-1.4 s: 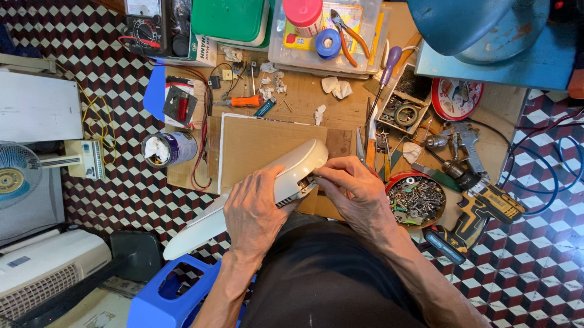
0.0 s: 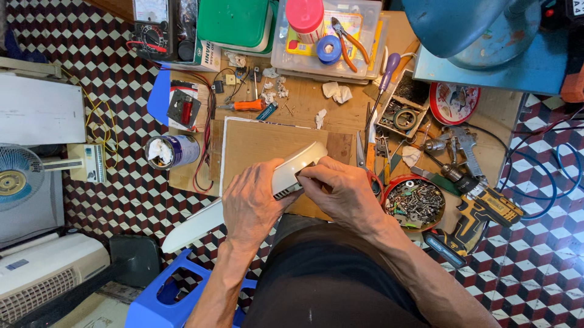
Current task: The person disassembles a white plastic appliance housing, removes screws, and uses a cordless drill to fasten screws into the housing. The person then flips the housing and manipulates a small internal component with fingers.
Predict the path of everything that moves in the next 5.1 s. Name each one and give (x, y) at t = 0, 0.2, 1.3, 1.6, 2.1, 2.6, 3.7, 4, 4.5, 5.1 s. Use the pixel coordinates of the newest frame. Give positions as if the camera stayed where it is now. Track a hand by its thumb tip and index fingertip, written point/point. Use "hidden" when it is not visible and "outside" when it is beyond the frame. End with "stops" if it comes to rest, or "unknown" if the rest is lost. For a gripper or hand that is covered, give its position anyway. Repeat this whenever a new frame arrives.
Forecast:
white plastic appliance housing: (250, 193) (250, 190) (251, 200) (251, 204) (251, 205) (248, 205) (240, 193) (241, 193) (242, 190) (238, 180)
left hand: (301, 191)/(279, 163) (299, 189)/(278, 155) (299, 212)/(284, 177) (303, 219)/(287, 183) (301, 219)/(285, 183) (302, 208)/(283, 175) (294, 182)/(274, 151) (293, 180)/(273, 150) (292, 178)/(273, 148) (280, 154)/(261, 122)
right hand: (302, 182)/(302, 176) (305, 181)/(299, 172) (326, 202)/(318, 191) (328, 208)/(314, 199) (328, 208)/(320, 197) (332, 196)/(327, 181) (322, 171)/(315, 155) (312, 171)/(302, 155) (312, 171)/(299, 152) (298, 149)/(284, 129)

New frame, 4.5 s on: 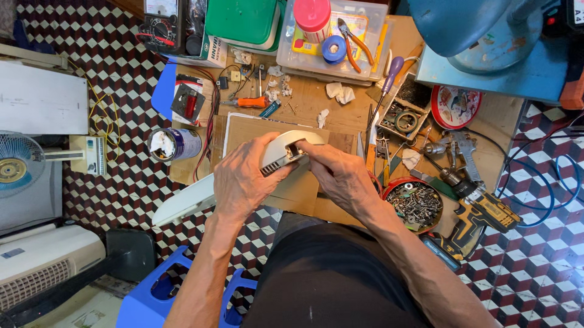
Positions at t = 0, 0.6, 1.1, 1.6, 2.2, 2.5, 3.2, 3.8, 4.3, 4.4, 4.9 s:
white plastic appliance housing: (243, 177) (239, 168) (241, 164) (248, 167) (248, 171) (247, 173) (250, 196) stops
left hand: (292, 168)/(275, 137) (282, 144)/(265, 111) (273, 126)/(255, 96) (272, 124)/(264, 97) (284, 137)/(273, 115) (289, 144)/(279, 125) (301, 187)/(284, 156) (301, 190)/(286, 158) (304, 194)/(289, 161) stops
right hand: (312, 161)/(301, 142) (300, 141)/(286, 120) (290, 124)/(277, 102) (291, 126)/(279, 102) (298, 136)/(302, 108) (302, 137)/(306, 117) (325, 180)/(327, 160) (312, 184)/(306, 172) (316, 173)/(309, 173) (317, 172)/(307, 172) (328, 180)/(316, 172)

